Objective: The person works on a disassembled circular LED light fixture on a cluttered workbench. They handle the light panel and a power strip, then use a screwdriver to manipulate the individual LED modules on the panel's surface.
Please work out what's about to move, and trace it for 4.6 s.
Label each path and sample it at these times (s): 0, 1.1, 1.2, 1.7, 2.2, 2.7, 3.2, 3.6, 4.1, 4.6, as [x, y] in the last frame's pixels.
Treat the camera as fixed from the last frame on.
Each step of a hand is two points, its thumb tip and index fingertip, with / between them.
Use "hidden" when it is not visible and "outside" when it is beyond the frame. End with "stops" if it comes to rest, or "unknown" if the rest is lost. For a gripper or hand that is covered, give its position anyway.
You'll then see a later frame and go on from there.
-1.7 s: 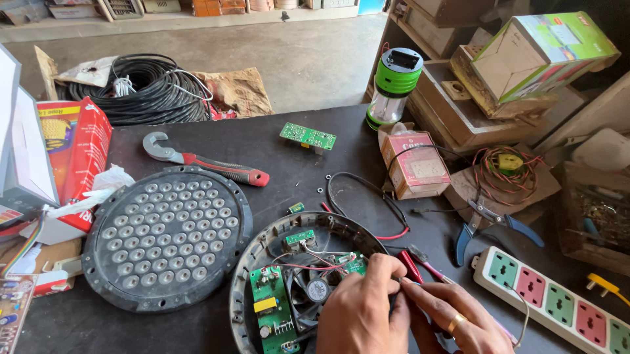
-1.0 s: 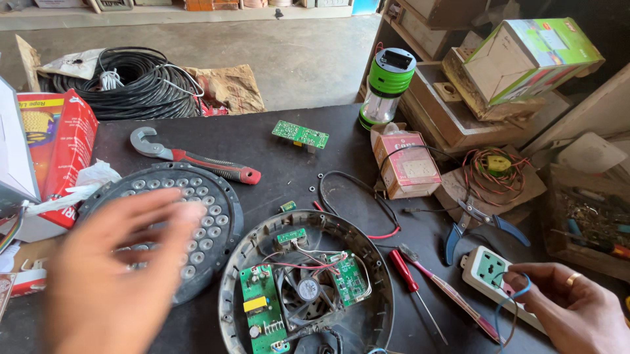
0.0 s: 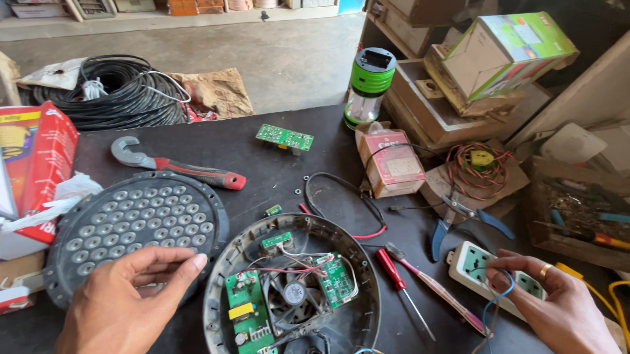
white power strip with green and pink sockets: [522, 286] outside [627, 296] [616, 301] [622, 297] [620, 297] [619, 297] [616, 298] [475, 268] [475, 268]
blue and brown power wires: [494, 307] [492, 316] [493, 316] [491, 328] [489, 326] [490, 323] [486, 327] [486, 328] [490, 322] [507, 331]
left hand: [196, 265]/[189, 259] [477, 289]/[504, 242] [479, 281]/[507, 246] [483, 293]/[491, 244] [478, 294]/[488, 234] [476, 295]/[488, 228] [478, 296]/[489, 224] [478, 298]/[487, 223] [489, 276]/[488, 225] [491, 293]/[477, 278]
right hand: [489, 274]/[493, 270] [511, 287]/[505, 278] [509, 285]/[502, 276] [502, 288]/[499, 279] [500, 289]/[497, 281] [496, 283]/[494, 277] [492, 293]/[489, 282] [496, 293]/[491, 281] [505, 284]/[501, 278] [510, 279]/[504, 267]

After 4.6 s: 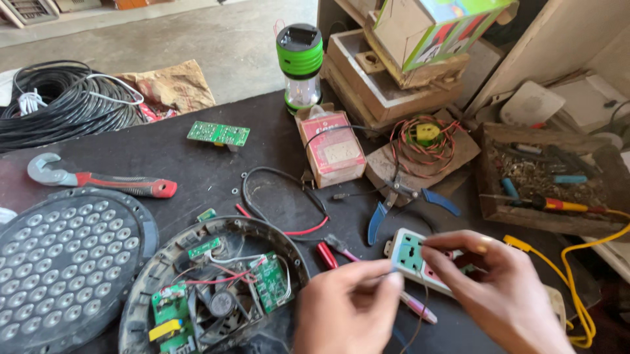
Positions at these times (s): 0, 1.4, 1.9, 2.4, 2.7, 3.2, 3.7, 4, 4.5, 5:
round LED light panel: [67, 265] [67, 265] [67, 265] [118, 252] [108, 249] [59, 240] [187, 260] [210, 258] [216, 256] [237, 229]
blue and brown power wires: [413, 315] [331, 291] hidden hidden hidden hidden hidden hidden hidden hidden
left hand: [397, 277]/[391, 261] [326, 297]/[325, 288] outside [30, 309]/outside outside/[3, 283] outside [28, 260]/[62, 249] [55, 258]/[85, 249] [60, 252]/[103, 238] [168, 226]/[145, 199]
right hand: [428, 258]/[425, 246] [381, 221]/[387, 214] [273, 222]/[279, 219] [267, 244]/[280, 239] [266, 245]/[279, 241] [285, 226]/[294, 226] [289, 233]/[294, 229] [273, 237]/[277, 223] [274, 236]/[273, 227] [272, 235]/[269, 214]

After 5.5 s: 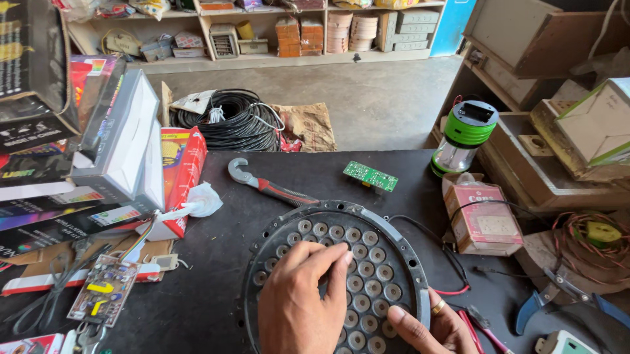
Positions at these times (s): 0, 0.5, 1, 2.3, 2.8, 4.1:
round LED light panel: [340, 285] [376, 267] [362, 239] [403, 199] [422, 196] [406, 260]
small metal screw: [349, 252] hidden hidden [225, 306] stops
left hand: [348, 255]/[343, 245] [222, 292]/[214, 297] [222, 241]/[253, 233] outside outside/[284, 352] [219, 316]/[208, 318]
right hand: [396, 316]/[395, 284] [440, 299]/[438, 274] [402, 284]/[411, 246] [428, 237]/[445, 215] [454, 235]/[474, 211] [471, 241]/[454, 236]

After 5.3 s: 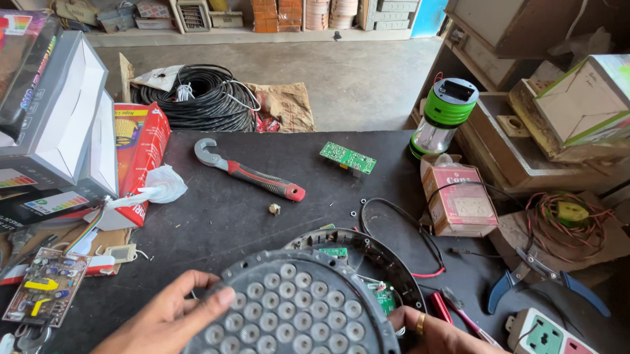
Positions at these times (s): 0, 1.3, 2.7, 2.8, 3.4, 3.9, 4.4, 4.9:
round LED light panel: [290, 325] [304, 277] [351, 270] [357, 273] [329, 245] [292, 224] [269, 224] [272, 229]
left hand: [224, 291]/[223, 287] [240, 247]/[270, 262] [264, 238]/[275, 246] [268, 238]/[276, 246] [243, 234]/[266, 237] [214, 231]/[239, 228] [192, 233]/[221, 228] [191, 231]/[220, 228]
right hand: [401, 343]/[376, 327] [372, 317]/[367, 273] [382, 288]/[371, 261] [372, 298]/[364, 265] [372, 291]/[363, 259] [357, 300]/[355, 269] [375, 317]/[370, 279] [386, 289]/[377, 275]

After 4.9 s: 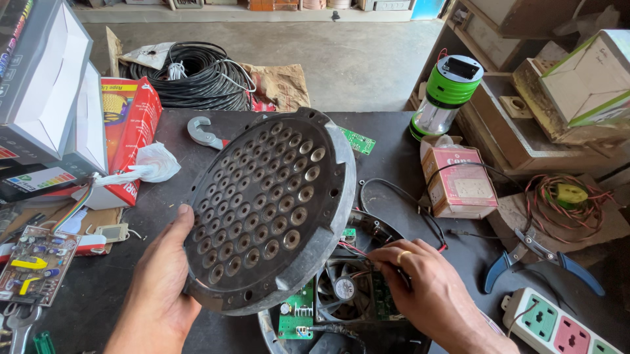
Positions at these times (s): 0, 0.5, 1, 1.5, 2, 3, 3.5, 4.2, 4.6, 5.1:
round LED light panel: [268, 209] [273, 215] [270, 216] [272, 218] [281, 221] [309, 252] [269, 262] [263, 263] [271, 259] [273, 256]
left hand: [184, 209]/[214, 207] [182, 204]/[212, 206] [179, 203]/[208, 205] [182, 203]/[211, 205] [192, 206]/[220, 205] [244, 220]/[280, 236] [196, 213]/[215, 222] [190, 217]/[209, 222] [194, 212]/[216, 219] [195, 210]/[219, 218]
right hand: [383, 270]/[374, 256] [383, 271]/[377, 251] [381, 269]/[376, 251] [381, 272]/[371, 259] [424, 236]/[406, 220] [398, 251]/[381, 251] [396, 251]/[394, 249] [383, 255]/[379, 245] [387, 259]/[381, 251] [400, 256]/[384, 257]

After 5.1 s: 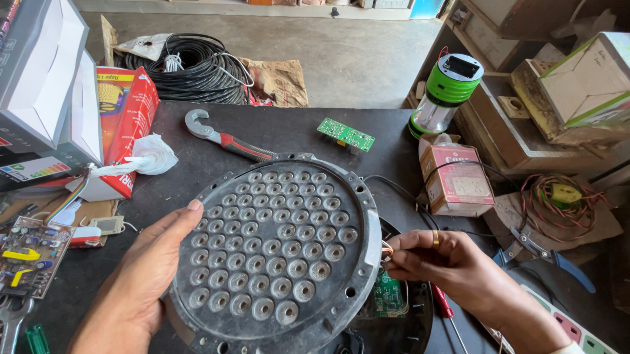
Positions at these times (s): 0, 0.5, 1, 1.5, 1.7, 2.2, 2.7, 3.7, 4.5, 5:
round LED light panel: [273, 251] [279, 254] [274, 257] [265, 259] [258, 261] [246, 266] [221, 273] [225, 276] [227, 274] [222, 278]
round fixture housing with fan and circuit boards: [386, 300] [386, 300] [386, 300] [386, 300] [386, 300] [363, 296] [344, 336] [349, 341] stops
left hand: [195, 204]/[219, 212] [200, 208]/[223, 212] [196, 208]/[215, 217] [192, 209]/[211, 209] [189, 208]/[206, 211] [176, 210]/[199, 224] [154, 213]/[176, 228] stops
right hand: [401, 253]/[385, 253] [389, 259]/[381, 246] [380, 259]/[379, 248] [378, 261]/[375, 249] [379, 261]/[379, 252] [379, 247]/[378, 234] [348, 264]/[344, 252] [349, 293]/[341, 281] [356, 295]/[349, 284] [353, 301]/[345, 287]

